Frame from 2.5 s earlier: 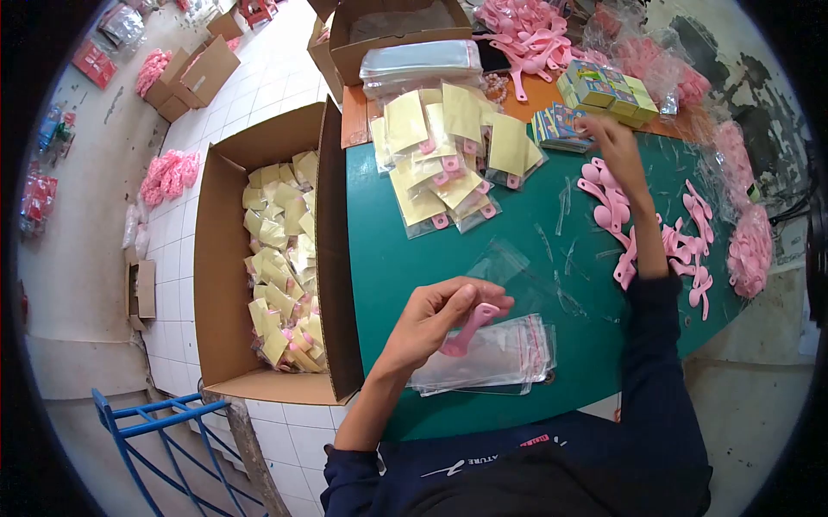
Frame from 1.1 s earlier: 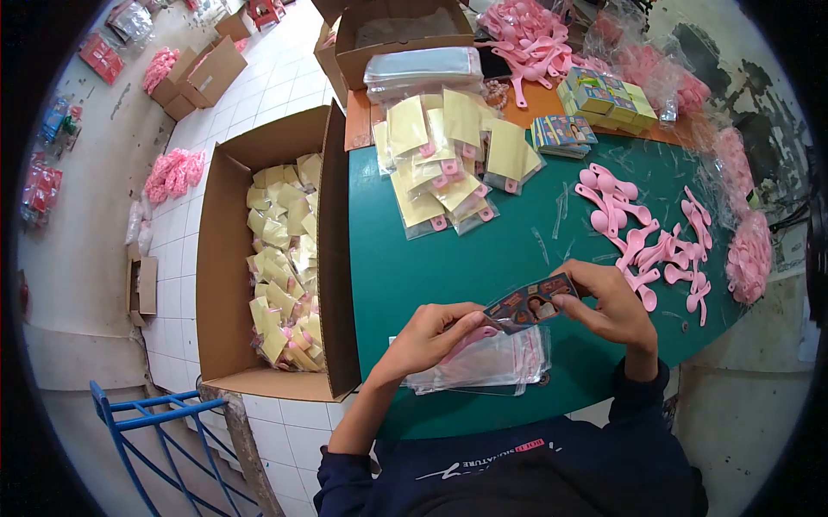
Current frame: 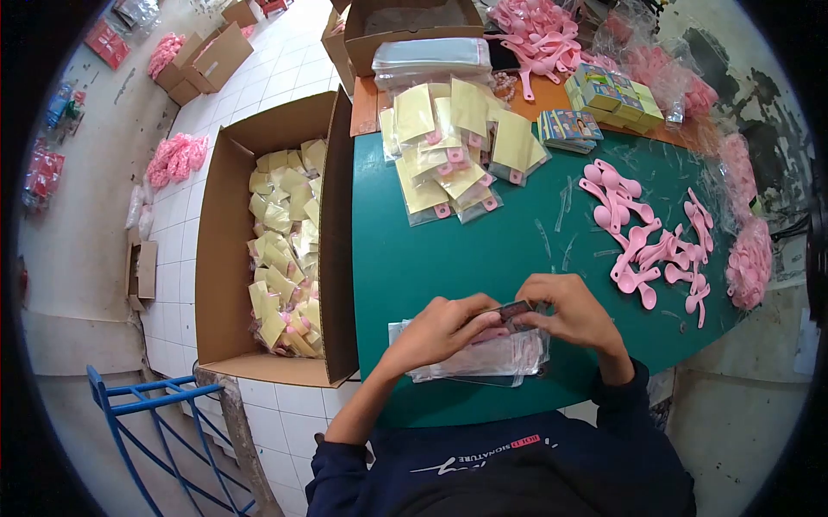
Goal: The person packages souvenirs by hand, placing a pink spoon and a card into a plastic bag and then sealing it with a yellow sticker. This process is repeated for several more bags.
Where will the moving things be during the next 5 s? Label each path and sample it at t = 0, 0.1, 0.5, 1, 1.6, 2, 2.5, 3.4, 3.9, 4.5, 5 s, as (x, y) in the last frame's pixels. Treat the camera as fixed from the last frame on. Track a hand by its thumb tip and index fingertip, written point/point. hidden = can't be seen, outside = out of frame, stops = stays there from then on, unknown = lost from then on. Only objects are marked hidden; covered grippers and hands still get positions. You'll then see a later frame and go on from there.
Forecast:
clear plastic bag: (502, 323) (496, 324) (499, 317) (480, 264) (466, 284) (466, 298) (472, 292) (476, 297) (472, 302) (380, 133) (360, 140)
pink plastic spoon: (489, 333) (494, 336) (486, 332) (483, 330) (481, 328) (480, 327) (490, 314) (497, 330) (497, 334) hidden hidden
printed card with yellow back: (512, 311) (499, 318) (493, 309) (479, 252) (465, 279) (467, 289) (469, 280) (476, 294) (472, 300) (380, 130) (360, 137)
left hand: (498, 321)/(493, 316) (479, 334)/(479, 302) (461, 330)/(460, 274) (466, 322)/(447, 280) (455, 347)/(432, 293) (453, 346)/(446, 296) (462, 337)/(483, 335) (463, 346)/(457, 339) (463, 347)/(458, 325) (487, 321)/(489, 296) (375, 157)/(359, 137)
right hand: (518, 323)/(531, 308) (522, 320)/(540, 308) (531, 312)/(535, 309) (492, 315)/(494, 286) (469, 361)/(469, 343) (497, 396)/(494, 380) (511, 352)/(504, 311) (507, 325)/(509, 321) (508, 325)/(502, 311) (601, 198)/(599, 185) (652, 201)/(653, 193)

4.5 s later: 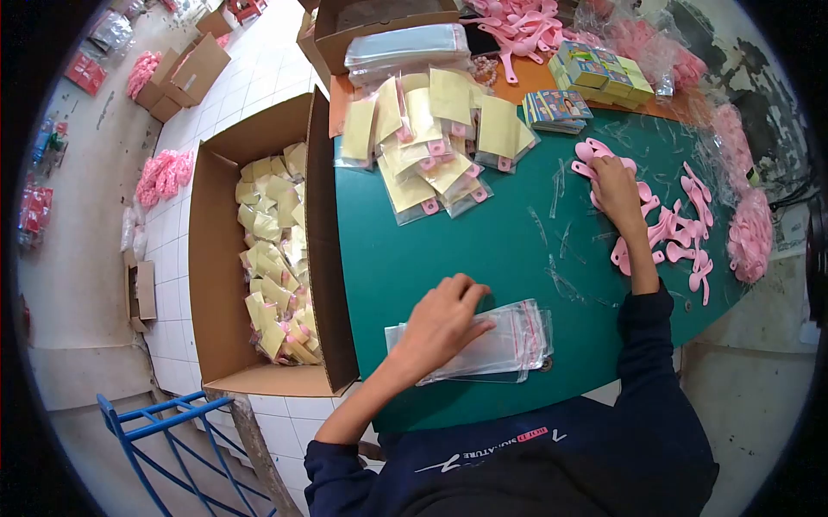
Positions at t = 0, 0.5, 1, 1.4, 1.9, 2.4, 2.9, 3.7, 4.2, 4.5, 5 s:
clear plastic bag: (356, 133) (339, 141) (353, 135) hidden hidden hidden hidden hidden hidden hidden hidden
printed card with yellow back: (356, 129) (338, 138) (353, 131) hidden hidden hidden hidden hidden hidden hidden hidden
bunch of yellow souvenir packets: (433, 140) (433, 140) (433, 140) (426, 133) (447, 122) (435, 67) (179, 183) (275, 267) stops
pink plastic spoon: hidden (658, 183) (561, 156) (507, 156) (513, 157) (524, 118) (548, 163) (577, 232) (572, 295) (560, 306) (556, 311)
left hand: (486, 319)/(486, 293) (356, 157)/(338, 138) (337, 120)/(321, 115) (401, 119)/(381, 101) (438, 103)/(425, 81) (422, 35)/(418, 12) (143, 206)/(169, 180) (291, 288)/(279, 269) (485, 338)/(484, 307) (486, 326)/(483, 309) (483, 316)/(494, 292)
right hand: (595, 179)/(593, 165) (650, 181)/(650, 171) (526, 124)/(532, 116) (437, 109)/(457, 87) (457, 96)/(468, 79) (448, 26)/(463, 6) (151, 185)/(190, 128) (571, 185)/(543, 180) (596, 261)/(580, 252) (583, 282)/(570, 269) (573, 287)/(571, 273)

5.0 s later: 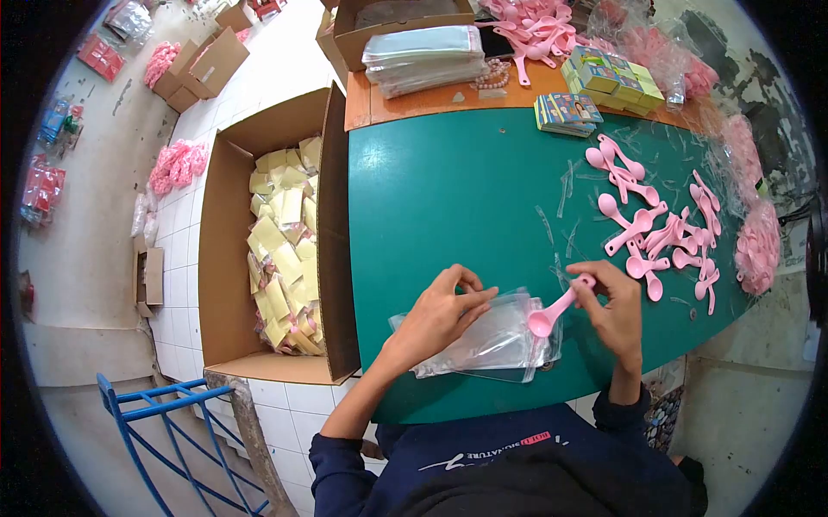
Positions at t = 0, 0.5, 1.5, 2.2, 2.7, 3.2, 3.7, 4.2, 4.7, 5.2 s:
pink plastic spoon: (559, 306) (539, 296) (483, 264) (413, 216) (444, 225) (449, 236) (457, 241) (484, 209) (494, 163) hidden
clear plastic bag: (479, 323) (469, 276) (492, 233) (437, 187) (463, 209) (469, 226) (474, 229) (486, 201) (492, 158) (458, 169)
printed card with yellow back: hidden hidden (568, 91) (574, 105) (528, 168) (502, 206) (487, 214) (477, 192) (483, 147) (454, 143)
left hand: (486, 308)/(498, 285) (460, 273)/(452, 268) (488, 217)/(514, 222) (434, 159)/(453, 175) (478, 171)/(488, 193) (484, 197)/(482, 208) (494, 202)/(492, 182) (453, 209)/(468, 162) (443, 173)/(430, 143) (443, 216)/(436, 189)
right hand: (577, 283)/(575, 269) (557, 280)/(557, 270) (531, 232)/(522, 224) (590, 96)/(592, 91) (552, 157)/(554, 149) (523, 198)/(533, 186) (512, 214)/(521, 202) (511, 186)/(521, 185) (509, 174)/(509, 154) (472, 209)/(469, 174)

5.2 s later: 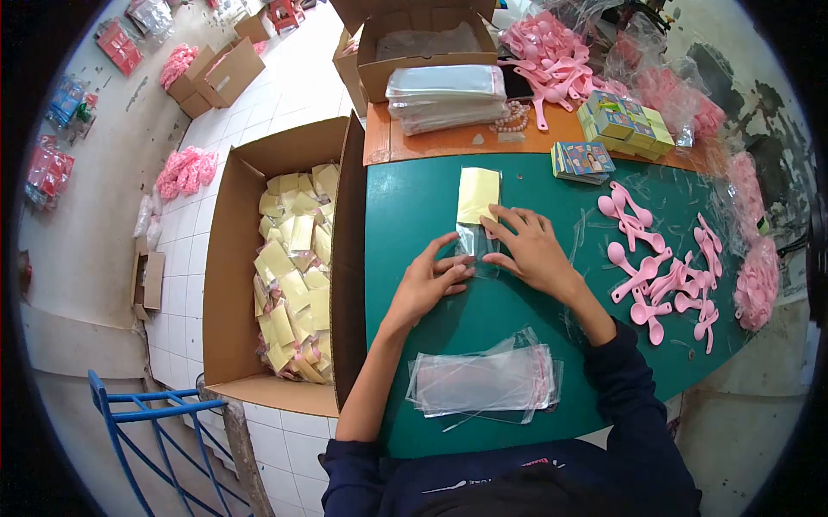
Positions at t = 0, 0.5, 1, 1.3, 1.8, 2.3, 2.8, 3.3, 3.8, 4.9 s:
pink plastic spoon: hidden hidden hidden hidden (493, 246) (507, 239) (502, 247) (501, 249) (500, 240) (465, 177)
clear plastic bag: (477, 217) (478, 215) (477, 217) (478, 224) (479, 233) (488, 228) (482, 222) (482, 223) (481, 212) (446, 159)
printed card with yellow back: (479, 195) (476, 204) (475, 207) (477, 210) (475, 213) (482, 209) (481, 215) (481, 217) (481, 204) (444, 153)
pink plastic spoon: hidden hidden hidden hidden hidden hidden hidden (629, 199) (629, 199) (557, 312)
left hand: (460, 263)/(453, 235) (457, 252)/(464, 239) (457, 245)/(468, 237) (468, 258)/(464, 235) (468, 263)/(479, 256) (466, 260)/(474, 250) (477, 263)/(471, 260) (470, 254)/(458, 244) (468, 240)/(459, 214) (504, 340)/(497, 330)
right hand: (488, 257)/(487, 222) (475, 276)/(476, 258) (482, 277)/(487, 261) (476, 284)/(482, 277) (632, 202)/(632, 174) (512, 253)/(512, 244) (512, 253)/(514, 252) (509, 245)/(514, 240) (517, 241)/(511, 221) (597, 298)/(594, 292)

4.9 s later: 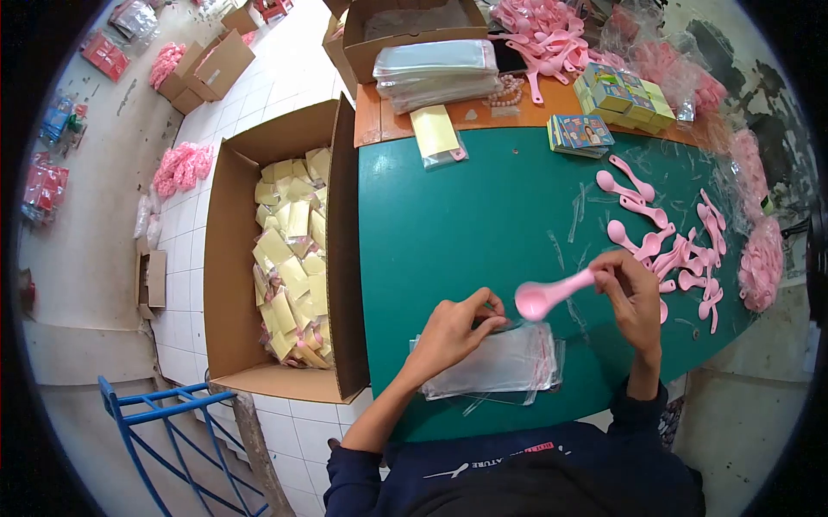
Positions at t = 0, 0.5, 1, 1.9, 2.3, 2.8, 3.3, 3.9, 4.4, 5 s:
pink plastic spoon: (556, 291) (551, 285) (544, 280) (498, 288) (479, 293) (480, 291) (502, 302) (494, 290) (500, 276) hidden
clear plastic bag: (489, 346) (496, 316) (498, 311) (510, 261) (503, 264) (501, 276) (513, 284) (504, 276) (507, 266) (472, 238)
printed card with yellow back: hidden hidden hidden (583, 124) (587, 131) (555, 211) (534, 271) (508, 269) (503, 259) (473, 220)
left hand: (503, 320)/(496, 310) (480, 305)/(477, 299) (486, 308)/(486, 294) (490, 243)/(513, 246) (475, 248)/(495, 254) (476, 243)/(492, 257) (517, 266)/(524, 251) (470, 294)/(468, 229) (454, 269)/(455, 228) (457, 301)/(425, 252)
right hand: (598, 276)/(595, 270) (592, 272)/(589, 264) (594, 256)/(591, 251) (584, 162)/(564, 159) (606, 120)/(612, 121) (590, 200)/(594, 189) (546, 285)/(546, 256) (538, 270)/(553, 264) (533, 263)/(538, 252) (467, 305)/(468, 289)

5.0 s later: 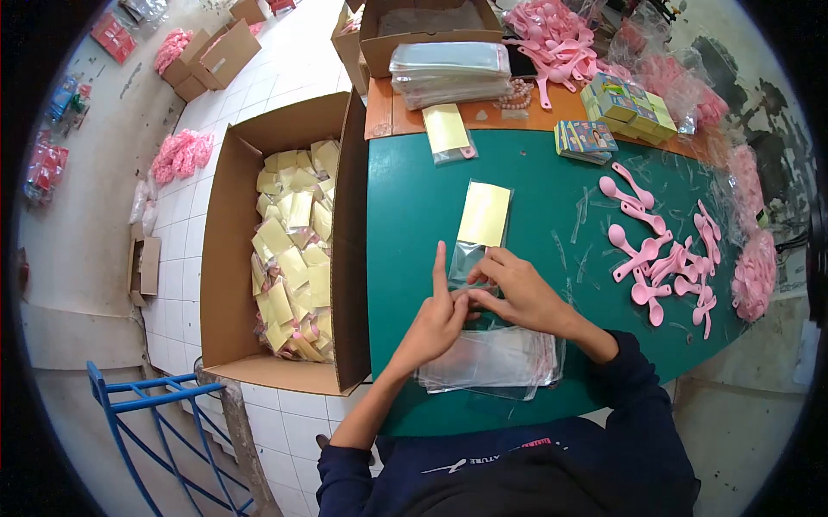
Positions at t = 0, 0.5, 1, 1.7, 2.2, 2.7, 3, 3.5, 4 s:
pink plastic spoon: hidden hidden hidden hidden (484, 282) (495, 283) (498, 273) stops
clear plastic bag: (481, 233) (480, 231) (479, 231) (486, 237) (476, 254) (483, 256) (483, 256) (484, 245) (482, 247)
printed card with yellow back: (484, 215) (482, 216) (482, 216) (484, 225) (478, 240) stops
left hand: (464, 294)/(434, 245) (474, 312)/(456, 261) (446, 286)/(431, 255) (456, 292)/(449, 260) (460, 291)/(449, 252) (466, 294)/(475, 278) (459, 302)/(456, 265) (475, 291)/(467, 285) (471, 287)/(465, 269)
right hand: (474, 297)/(476, 282) (472, 299)/(477, 289) (484, 297)/(483, 284) (476, 306)/(479, 296) (500, 342)/(503, 329) (515, 312)/(514, 269) (501, 292)/(504, 276) (515, 272)/(517, 272) (511, 272)/(510, 258)

